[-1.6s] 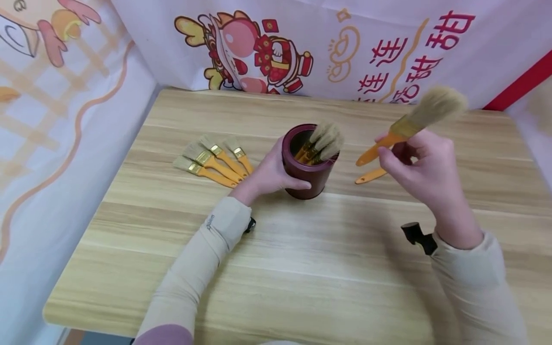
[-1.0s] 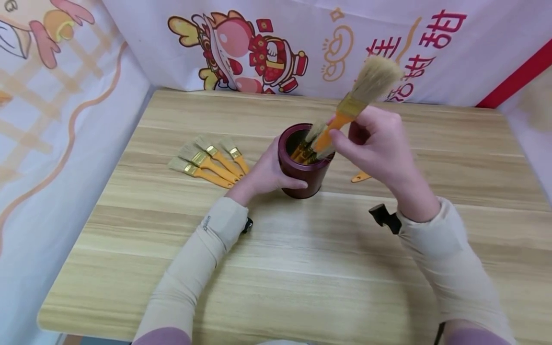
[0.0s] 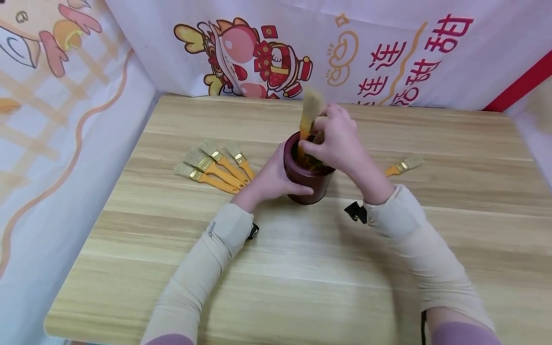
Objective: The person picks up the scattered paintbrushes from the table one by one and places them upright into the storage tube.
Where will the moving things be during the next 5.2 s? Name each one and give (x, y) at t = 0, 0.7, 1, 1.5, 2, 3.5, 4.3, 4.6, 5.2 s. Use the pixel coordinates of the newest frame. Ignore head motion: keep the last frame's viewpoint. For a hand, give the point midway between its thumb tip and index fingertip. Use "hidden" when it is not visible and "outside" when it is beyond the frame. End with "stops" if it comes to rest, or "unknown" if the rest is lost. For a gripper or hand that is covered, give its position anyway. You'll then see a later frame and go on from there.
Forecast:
orange-handled paintbrush: (395, 170) (395, 170) (395, 170) (387, 179) (400, 184) (388, 130) (368, 120) (349, 123) (331, 131)
right hand: (302, 140) (392, 132) (399, 174) (394, 177) (399, 188) (380, 141) (353, 133) (334, 134) (321, 140)

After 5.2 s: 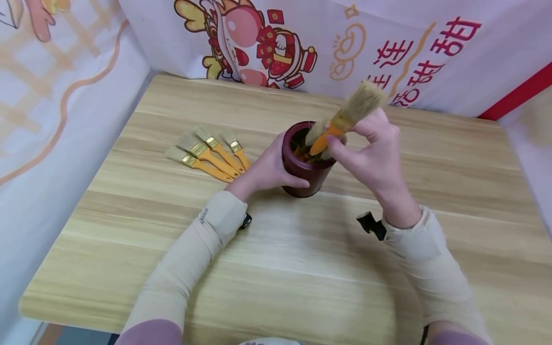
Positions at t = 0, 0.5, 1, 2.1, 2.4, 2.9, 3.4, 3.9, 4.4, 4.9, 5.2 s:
orange-handled paintbrush: (340, 124) (325, 137) (322, 143) hidden hidden hidden hidden hidden hidden hidden hidden
left hand: (303, 155) (303, 156) (303, 155) (303, 156) (303, 156) (304, 156) (305, 155) (303, 157) (268, 139) (233, 145) (235, 147)
right hand: (326, 132) (317, 149) (340, 128) (340, 172) (339, 164) (324, 151) (307, 152) (305, 152) (307, 150) stops

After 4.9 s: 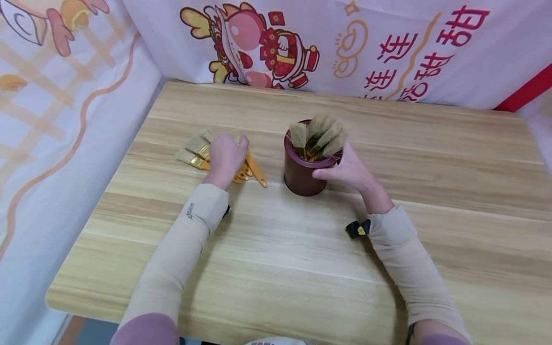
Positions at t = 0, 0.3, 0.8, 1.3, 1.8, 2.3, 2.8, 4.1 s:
orange-handled paintbrush: (247, 155) (248, 155) (250, 157) (250, 153) (252, 136) (251, 126) (251, 132) (278, 134)
left hand: (238, 146) (240, 148) (246, 156) (249, 152) (248, 140) (248, 129) (247, 134) (277, 135)

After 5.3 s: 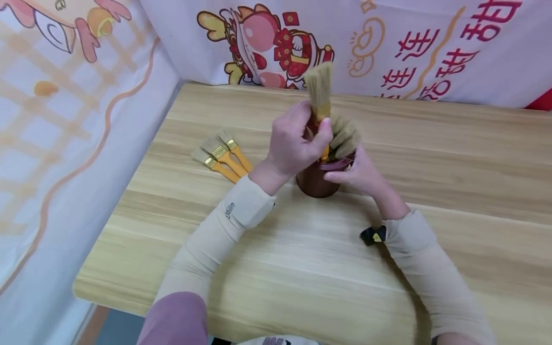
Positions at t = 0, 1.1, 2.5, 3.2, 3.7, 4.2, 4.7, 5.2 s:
orange-handled paintbrush: (323, 117) (326, 154) stops
orange-handled paintbrush: (236, 150) (236, 150) (245, 152) (254, 127) (262, 121) (268, 100) (273, 90) (284, 82)
left hand: (320, 119) (225, 113) (243, 151) (251, 137) (262, 128) (270, 112) (276, 102) (291, 101)

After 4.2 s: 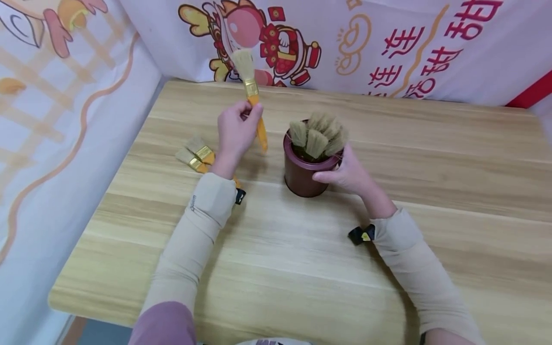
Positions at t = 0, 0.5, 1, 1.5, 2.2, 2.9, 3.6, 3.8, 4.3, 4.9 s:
orange-handled paintbrush: (254, 98) (259, 87) (270, 79) (301, 106) (308, 148) hidden hidden hidden hidden hidden
orange-handled paintbrush: (210, 157) (210, 157) (210, 157) (210, 157) (210, 157) (210, 157) (212, 161) (219, 156) (237, 132) (250, 114)
left hand: (256, 110) (262, 100) (277, 99) (303, 123) (252, 99) (209, 155) (210, 159) (216, 160) (235, 143) (250, 123)

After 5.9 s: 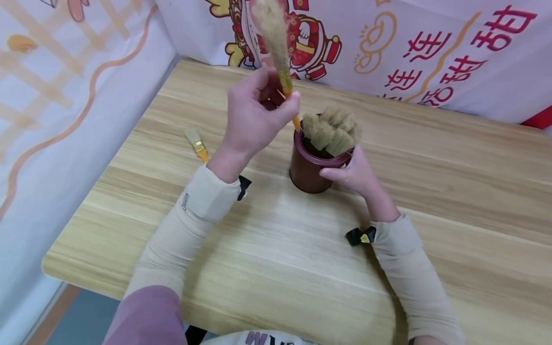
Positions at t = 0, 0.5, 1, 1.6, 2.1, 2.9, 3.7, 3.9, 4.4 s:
orange-handled paintbrush: (285, 82) (311, 97) (312, 114) stops
orange-handled paintbrush: (203, 154) (203, 154) (203, 154) (203, 154) (202, 156) (209, 151) (222, 117) (227, 113) (248, 106)
left hand: (290, 93) (310, 110) (278, 114) (212, 137) (200, 155) (206, 154) (220, 123) (225, 118) (247, 110)

